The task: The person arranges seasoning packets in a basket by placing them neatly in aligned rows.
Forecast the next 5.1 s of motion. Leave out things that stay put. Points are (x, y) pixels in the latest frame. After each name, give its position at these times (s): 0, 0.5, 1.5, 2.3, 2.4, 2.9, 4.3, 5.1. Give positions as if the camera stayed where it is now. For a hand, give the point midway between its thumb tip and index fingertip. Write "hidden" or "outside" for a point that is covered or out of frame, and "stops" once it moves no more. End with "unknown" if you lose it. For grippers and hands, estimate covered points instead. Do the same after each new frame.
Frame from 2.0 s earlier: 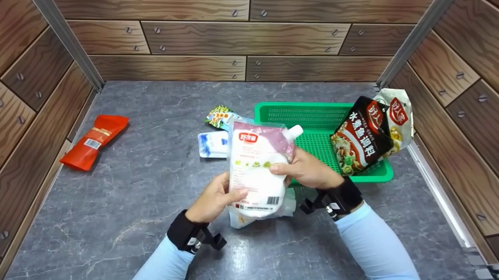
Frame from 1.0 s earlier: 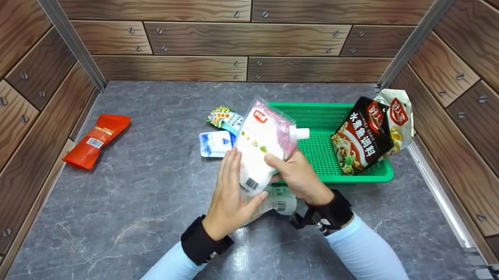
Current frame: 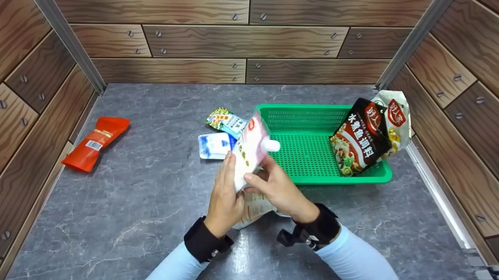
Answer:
red and white sugar pouch with spout: (249, 152) (236, 160) (247, 167) (251, 174) (251, 179) (258, 187) (294, 171) (314, 127)
left hand: (241, 176) (239, 172) (248, 185) (253, 183) (256, 186) (264, 193) (269, 176) (266, 179)
right hand: (255, 164) (254, 165) (273, 156) (279, 167) (279, 170) (278, 176) (310, 160) (331, 128)

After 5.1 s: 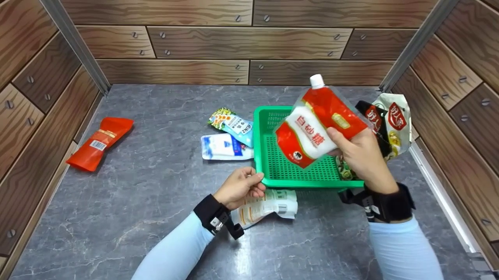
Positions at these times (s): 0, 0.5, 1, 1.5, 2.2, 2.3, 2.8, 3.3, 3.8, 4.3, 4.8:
red and white sugar pouch with spout: (317, 128) (326, 132) (330, 138) (333, 146) (334, 148) (334, 148) (337, 148) (341, 149) (342, 149) (338, 150) (336, 143)
left hand: (268, 181) (267, 182) (266, 182) (266, 181) (266, 181) (266, 181) (266, 181) (267, 181) (267, 181) (255, 182) (199, 160)
right hand: (333, 129) (338, 137) (342, 139) (345, 146) (352, 147) (354, 148) (362, 150) (367, 150) (360, 146) (357, 131) (311, 154)

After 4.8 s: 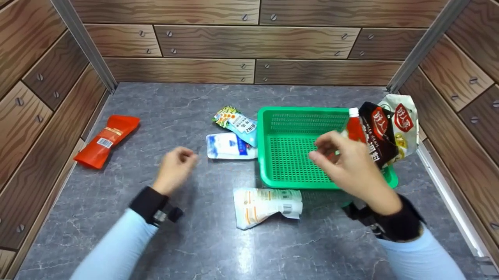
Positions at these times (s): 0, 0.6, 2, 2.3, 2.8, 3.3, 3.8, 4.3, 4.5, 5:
red dried chili packet: (108, 141) (108, 141) (114, 136) (121, 138) (141, 147) (165, 163) (184, 177) stops
left hand: (205, 159) (130, 138) (117, 158) (126, 159) (147, 165) (173, 180) (192, 195) (196, 197) stops
right hand: (317, 155) (250, 183) (236, 192) (231, 189) (215, 174) (206, 175) (201, 177) stops

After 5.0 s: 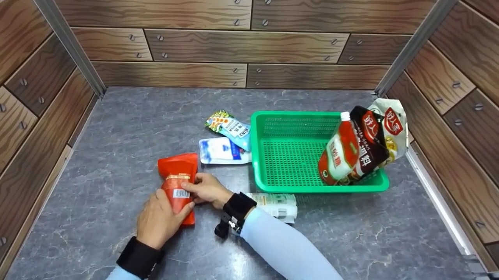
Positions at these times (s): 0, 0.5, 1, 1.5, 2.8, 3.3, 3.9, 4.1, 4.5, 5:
red dried chili packet: (179, 187) (188, 174) (229, 155) (254, 154) (259, 148) (243, 146) (253, 160) (255, 163) (253, 168) (259, 176)
left hand: (189, 203) (198, 193) (235, 175) (257, 175) (258, 166) (244, 164) (260, 172) (264, 178) (262, 178) (268, 184)
right hand: (194, 187) (203, 174) (241, 158) (265, 157) (260, 155) (255, 160) (265, 151) (265, 155) (263, 159) (278, 148)

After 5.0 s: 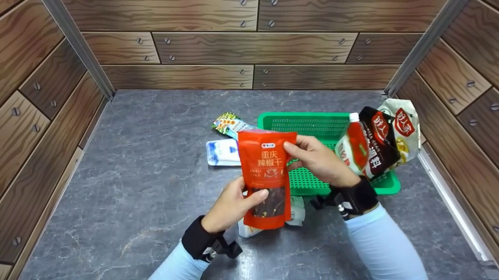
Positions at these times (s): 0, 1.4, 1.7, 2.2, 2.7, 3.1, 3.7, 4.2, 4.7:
red dried chili packet: (266, 178) (310, 155) (326, 143) (332, 138) (332, 144) (334, 150) (332, 156) stops
right hand: (285, 150) (330, 136) (350, 135) (355, 139) (348, 144) (347, 137) (346, 154) (345, 154) (341, 148)

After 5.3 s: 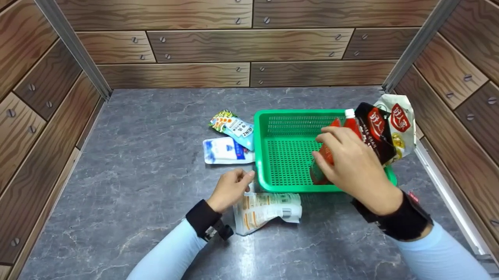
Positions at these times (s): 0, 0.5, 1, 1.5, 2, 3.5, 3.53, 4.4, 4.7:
white packet with orange and green print: (267, 209) (267, 209) (267, 209) (255, 215) (257, 214) (257, 221) (257, 221) (259, 213) (263, 210)
left hand: (259, 181) (254, 191) (247, 195) (246, 198) (245, 197) (233, 198) (232, 198) (227, 195) (239, 201)
right hand: (321, 151) (299, 175) (265, 217) (266, 217) (268, 208) (265, 212) (265, 212) (262, 208) (264, 203)

